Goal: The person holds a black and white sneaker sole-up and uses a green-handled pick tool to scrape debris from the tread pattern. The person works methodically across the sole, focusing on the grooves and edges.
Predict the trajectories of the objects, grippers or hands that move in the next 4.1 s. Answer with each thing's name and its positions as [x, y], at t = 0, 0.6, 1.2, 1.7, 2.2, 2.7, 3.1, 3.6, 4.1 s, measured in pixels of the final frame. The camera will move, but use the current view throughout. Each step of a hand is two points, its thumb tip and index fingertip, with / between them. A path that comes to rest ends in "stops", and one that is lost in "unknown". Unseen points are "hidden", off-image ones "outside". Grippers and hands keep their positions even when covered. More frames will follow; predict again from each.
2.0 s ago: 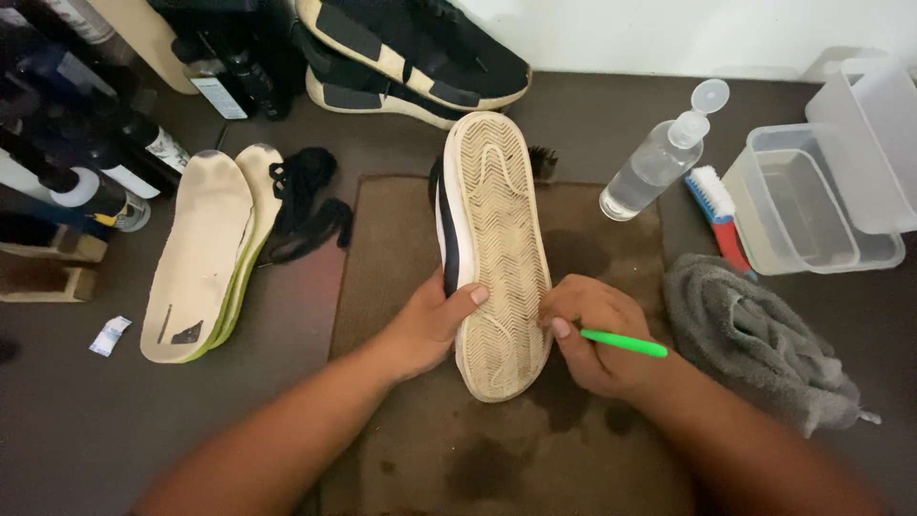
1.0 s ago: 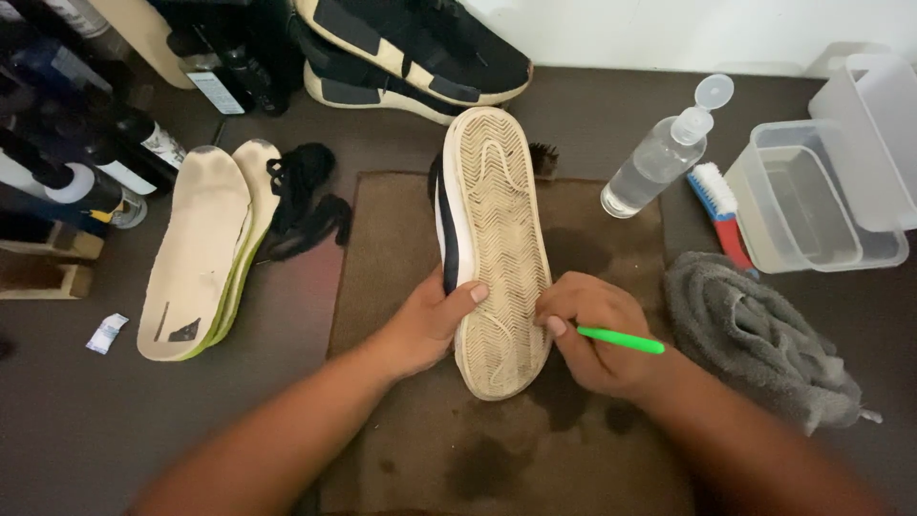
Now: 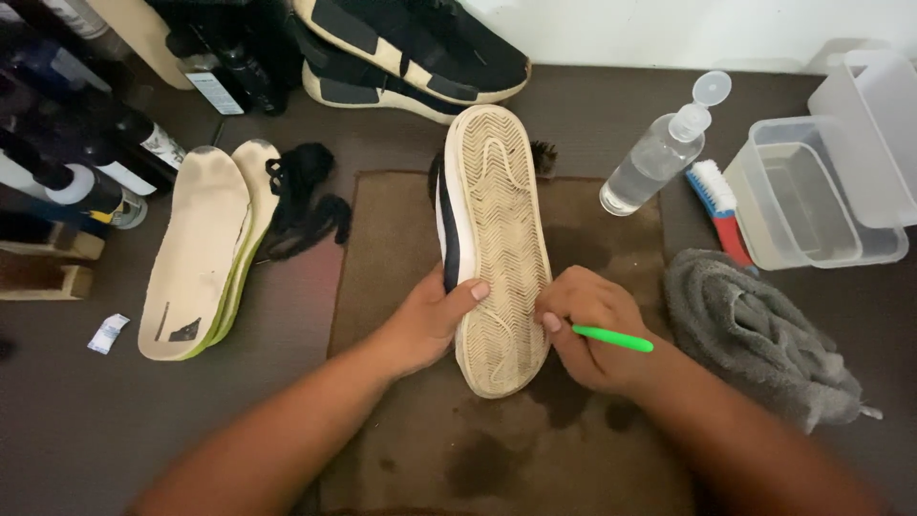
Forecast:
green-handled pick tool: [593, 333] [590, 353] [593, 331] [592, 331] [613, 320] [611, 304] [606, 303] [609, 300] [600, 308]
right hand: [550, 314]/[544, 325] [541, 328]/[538, 332] [548, 308]/[539, 302] [548, 310]/[536, 306] [565, 296]/[555, 300] [571, 278]/[558, 276] [567, 273]/[565, 282] [572, 274]/[563, 281] [557, 278]/[552, 273]

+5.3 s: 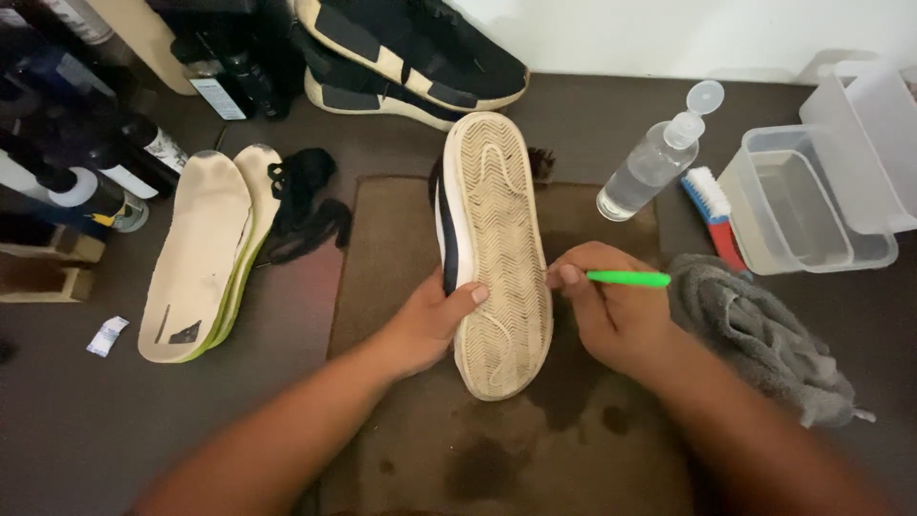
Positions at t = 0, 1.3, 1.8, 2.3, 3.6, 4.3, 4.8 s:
black and white sneaker with tan sole: [496, 255] [494, 254] [510, 277] [542, 334] [568, 329] [563, 317] [559, 335]
green-handled pick tool: [606, 277] [623, 278] [661, 311] [664, 276] [685, 262] [700, 283] [678, 278]
left hand: [494, 281]/[498, 260] [496, 280]/[500, 260] [508, 326]/[526, 289] [522, 368]/[535, 329] [555, 217]/[584, 196] [546, 212]/[576, 201] [545, 219]/[576, 207]
right hand: [568, 261]/[554, 277] [583, 272]/[563, 282] [620, 284]/[617, 280] [645, 259]/[639, 232] [637, 244]/[635, 227] [658, 272]/[653, 254] [640, 262]/[621, 266]

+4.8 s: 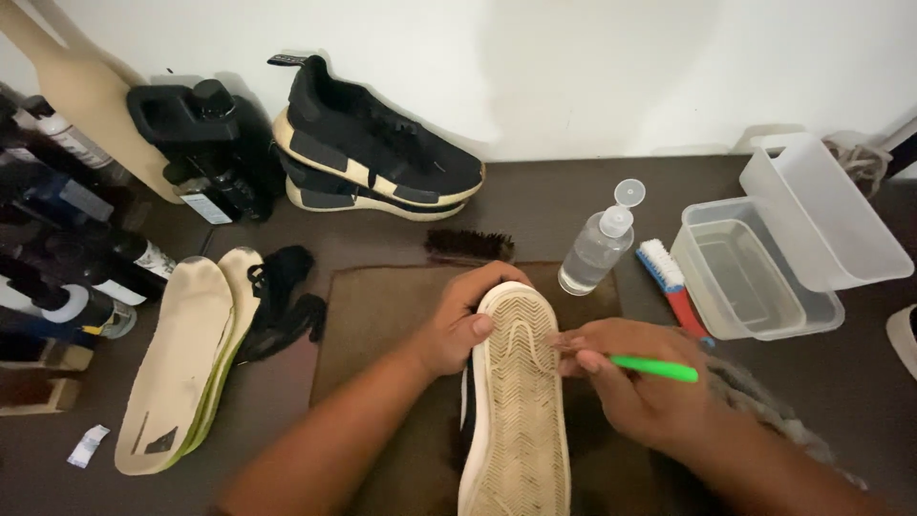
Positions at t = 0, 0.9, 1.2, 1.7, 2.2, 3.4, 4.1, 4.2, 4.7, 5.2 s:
green-handled pick tool: [625, 363] [635, 317] [656, 306] [637, 295] [625, 288] [634, 286] [625, 293] [631, 291] [633, 386] [625, 395]
right hand: [587, 349]/[574, 350] [599, 311]/[589, 324] [633, 299]/[613, 300] [614, 292]/[594, 307] [603, 279]/[593, 314] [618, 274]/[596, 302] [604, 286]/[584, 314] [615, 282]/[597, 310] [601, 377]/[594, 378] [590, 381]/[590, 380]

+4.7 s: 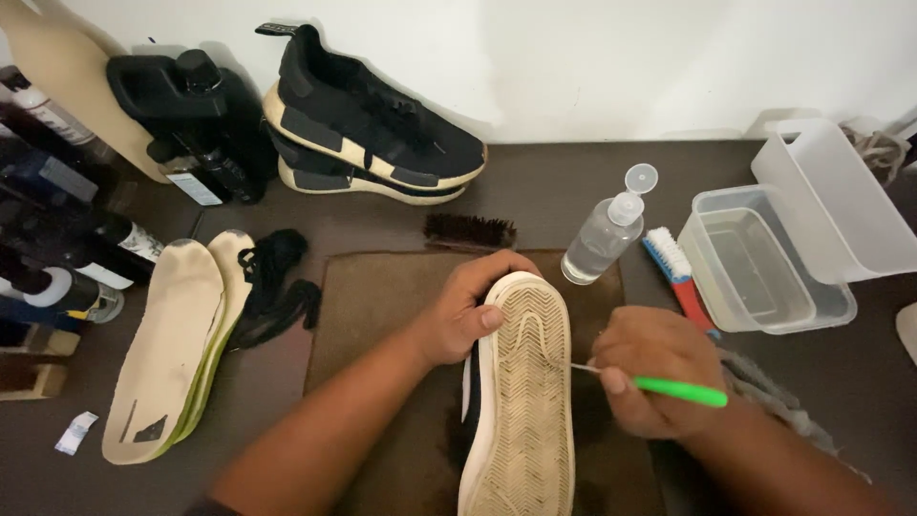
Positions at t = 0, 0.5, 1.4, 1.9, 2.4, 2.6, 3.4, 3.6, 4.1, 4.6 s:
green-handled pick tool: [640, 383] [632, 392] [638, 417] [627, 420] [617, 412] [642, 388] [633, 394] [632, 394] [637, 376] [633, 385]
right hand: [608, 373]/[599, 373] [596, 377]/[595, 375] [606, 402]/[595, 363] [576, 397]/[575, 379] [571, 390]/[562, 372] [587, 367]/[574, 351] [586, 380]/[562, 365] [586, 382]/[562, 364] [599, 368]/[583, 378] [591, 382]/[563, 365]

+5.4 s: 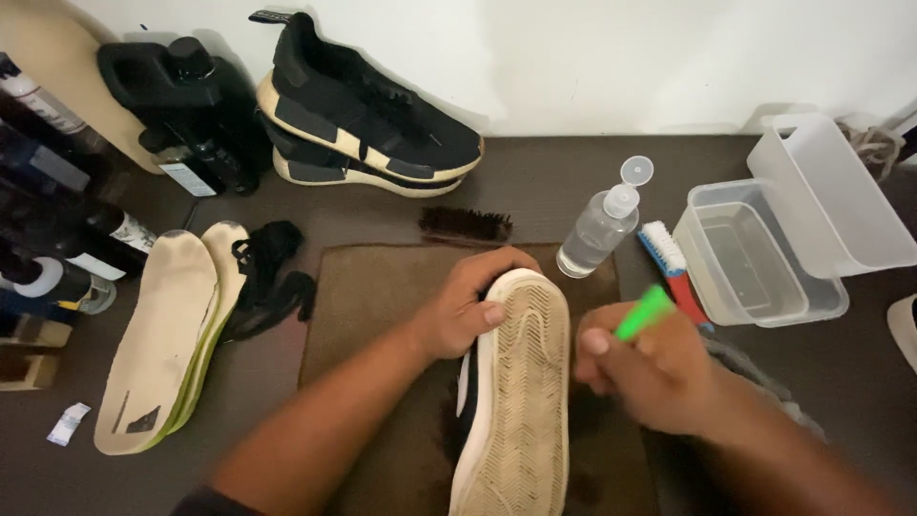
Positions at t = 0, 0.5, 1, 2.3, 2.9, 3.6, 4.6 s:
green-handled pick tool: [630, 327] [625, 366] [631, 371] [636, 379] [626, 394] [625, 408] [631, 386]
right hand: [590, 332]/[589, 381] [589, 366]/[558, 358] [597, 368]/[582, 373] [603, 380]/[577, 375] [586, 386]/[569, 379] [584, 403]/[563, 379] [596, 385]/[572, 375]

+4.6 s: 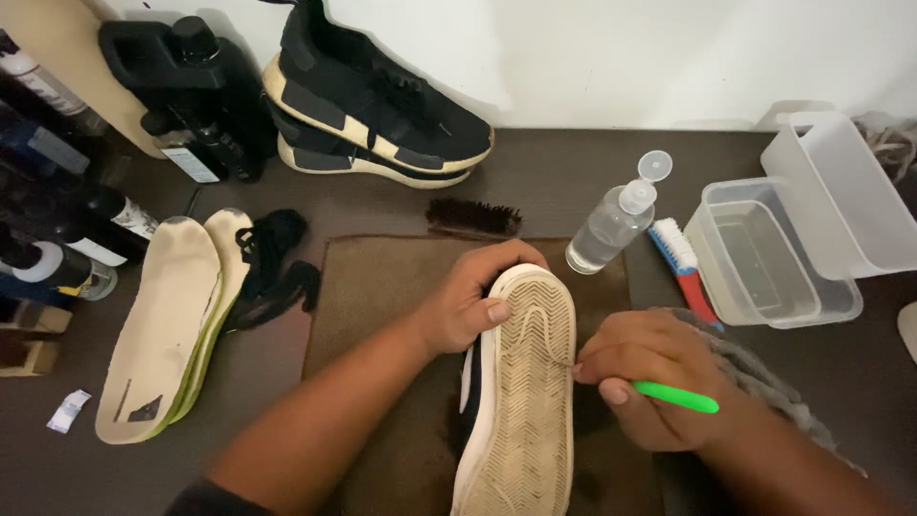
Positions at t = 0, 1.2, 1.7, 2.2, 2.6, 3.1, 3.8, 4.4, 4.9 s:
green-handled pick tool: [645, 388] [640, 396] [642, 352] [650, 369] [643, 383] [637, 400] [643, 404] [643, 409] [632, 434]
right hand: [609, 386]/[583, 375] [604, 395]/[580, 376] [612, 354]/[572, 360] [622, 366]/[594, 370] [610, 385]/[588, 378] [601, 397]/[572, 385] [608, 404]/[578, 382] [606, 407]/[581, 385] [590, 428]/[566, 397]

